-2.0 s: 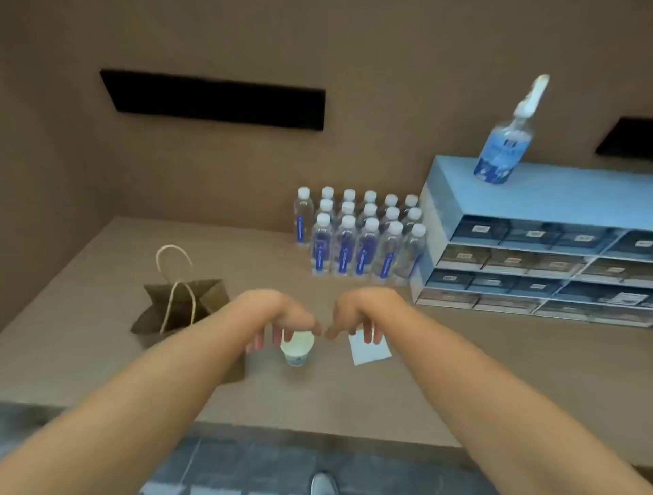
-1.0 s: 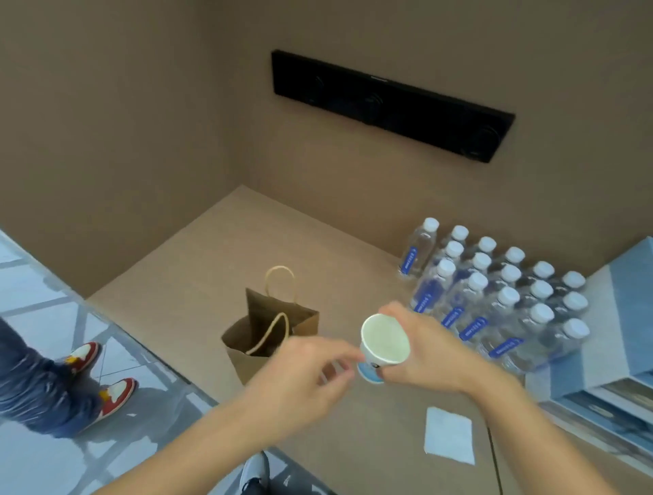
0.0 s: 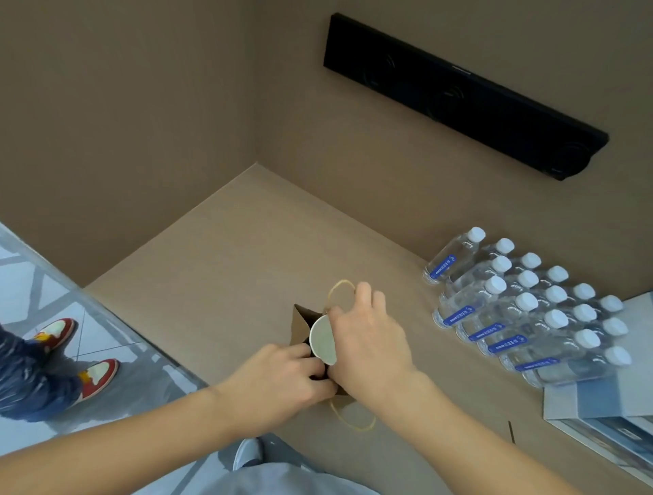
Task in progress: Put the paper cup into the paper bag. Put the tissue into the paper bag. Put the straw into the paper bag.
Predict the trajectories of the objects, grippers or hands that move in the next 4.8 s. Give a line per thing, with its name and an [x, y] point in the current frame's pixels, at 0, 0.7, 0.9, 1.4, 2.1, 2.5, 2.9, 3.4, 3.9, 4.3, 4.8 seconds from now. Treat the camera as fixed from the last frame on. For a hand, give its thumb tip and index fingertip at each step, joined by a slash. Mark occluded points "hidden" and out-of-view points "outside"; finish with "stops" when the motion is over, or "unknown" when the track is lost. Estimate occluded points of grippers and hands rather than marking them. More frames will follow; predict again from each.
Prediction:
white and blue paper cup: [323, 339] [324, 357] [324, 361] [325, 371] stops
white tissue: [475, 445] [475, 445] [475, 445] [475, 445] [461, 435] [465, 365] [341, 353] [347, 361] [352, 367] stops
thin dark straw: [511, 433] [511, 433] [511, 433] [511, 433] [511, 433] [511, 433] [511, 433] [511, 433] [511, 433] [438, 464] [440, 463]
brown paper bag with handles: [314, 352] [344, 344] [334, 342] [348, 365] stops
left hand: [294, 386]/[320, 394] [306, 404]/[335, 404] [298, 396]/[324, 404] [299, 385]/[314, 365] [287, 361]/[284, 331] stops
right hand: [341, 351]/[337, 316] [328, 344]/[327, 348] [313, 348]/[313, 353] [484, 347]/[472, 334] [470, 443]/[462, 439] [465, 368]/[472, 347] [375, 357]/[369, 366] [345, 366]/[345, 374] [463, 429]/[476, 434] [431, 449]/[438, 453] [435, 450]/[438, 446]

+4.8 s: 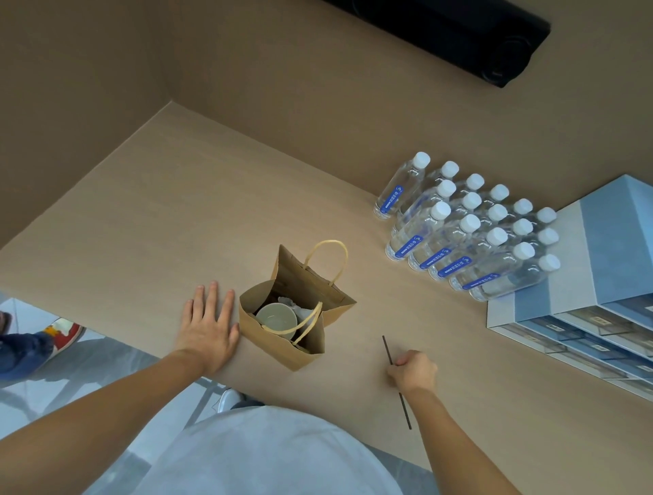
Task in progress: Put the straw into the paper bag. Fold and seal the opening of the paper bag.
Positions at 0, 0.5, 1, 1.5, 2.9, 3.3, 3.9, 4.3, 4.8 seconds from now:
thin dark straw: [397, 382] [400, 384] [345, 263] hidden hidden hidden hidden hidden hidden
brown paper bag with handles: [294, 310] [294, 310] [294, 310] [294, 310] [299, 345] [293, 356] [306, 322] [332, 302] [350, 258]
left hand: [236, 319]/[226, 289] [237, 318]/[226, 287] [240, 317]/[227, 286] [237, 319]/[228, 290] [257, 328]/[282, 329] [292, 335]/[294, 327] [276, 311]/[286, 305] [305, 267]/[317, 268] [332, 208]/[345, 213]
right hand: [392, 372]/[394, 369] [382, 365]/[384, 370] [343, 270]/[344, 270] [338, 287]/[338, 291] [324, 337]/[324, 310] [298, 331]/[296, 331] [344, 323]/[342, 324] [374, 292]/[370, 297] [399, 240]/[394, 247]

